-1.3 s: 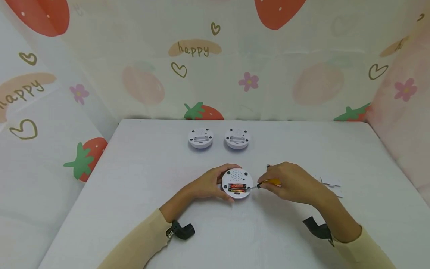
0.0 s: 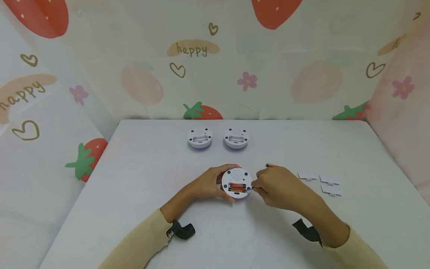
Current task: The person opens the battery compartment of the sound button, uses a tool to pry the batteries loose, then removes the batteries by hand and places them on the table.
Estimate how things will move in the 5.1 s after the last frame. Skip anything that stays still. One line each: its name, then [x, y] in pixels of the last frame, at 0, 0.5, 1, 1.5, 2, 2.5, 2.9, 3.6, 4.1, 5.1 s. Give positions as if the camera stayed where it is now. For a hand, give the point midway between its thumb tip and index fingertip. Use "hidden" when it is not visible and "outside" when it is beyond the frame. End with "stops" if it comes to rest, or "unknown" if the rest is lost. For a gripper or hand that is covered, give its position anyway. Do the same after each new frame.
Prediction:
yellow-handled screwdriver: [257, 188] [262, 188] [264, 187] [266, 186] [265, 186] [266, 184] [266, 184] [260, 184] [260, 184] [269, 184]

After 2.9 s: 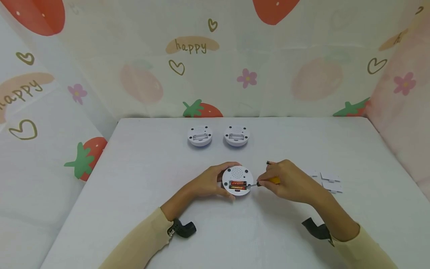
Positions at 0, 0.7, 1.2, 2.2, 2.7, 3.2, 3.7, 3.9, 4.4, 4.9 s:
yellow-handled screwdriver: [267, 182] [261, 182] [261, 182] [270, 182] [270, 182] [274, 178] [267, 203] [260, 211] [259, 216] [260, 217]
right hand: [253, 180] [249, 181] [249, 181] [257, 180] [257, 180] [261, 177] [259, 202] [253, 209] [256, 214] [256, 214]

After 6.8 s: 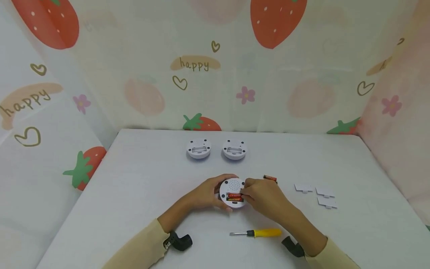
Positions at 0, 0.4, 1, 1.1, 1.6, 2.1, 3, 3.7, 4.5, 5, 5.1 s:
red and black battery: [234, 195] [235, 195] [235, 195] [236, 195] [257, 182] [272, 172] [271, 177] stops
red and black battery: [234, 200] [234, 200] [234, 200] [234, 200] [234, 200] [234, 200] [234, 200] [234, 200] [235, 199] [240, 188] [242, 185]
right hand: [238, 192] [239, 194] [242, 194] [243, 194] [257, 184] [271, 173] [270, 173] [241, 192] [235, 196] [240, 189] [243, 186]

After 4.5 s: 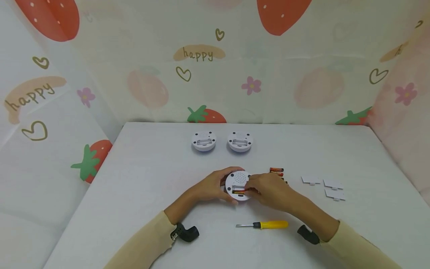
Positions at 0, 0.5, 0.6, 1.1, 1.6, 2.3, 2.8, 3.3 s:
red and black battery: [241, 192] [245, 181] [248, 179] [266, 168] [277, 163] [277, 167] stops
right hand: [241, 189] [245, 182] [249, 179] [265, 170] [275, 164] [277, 166] [274, 169] [254, 190]

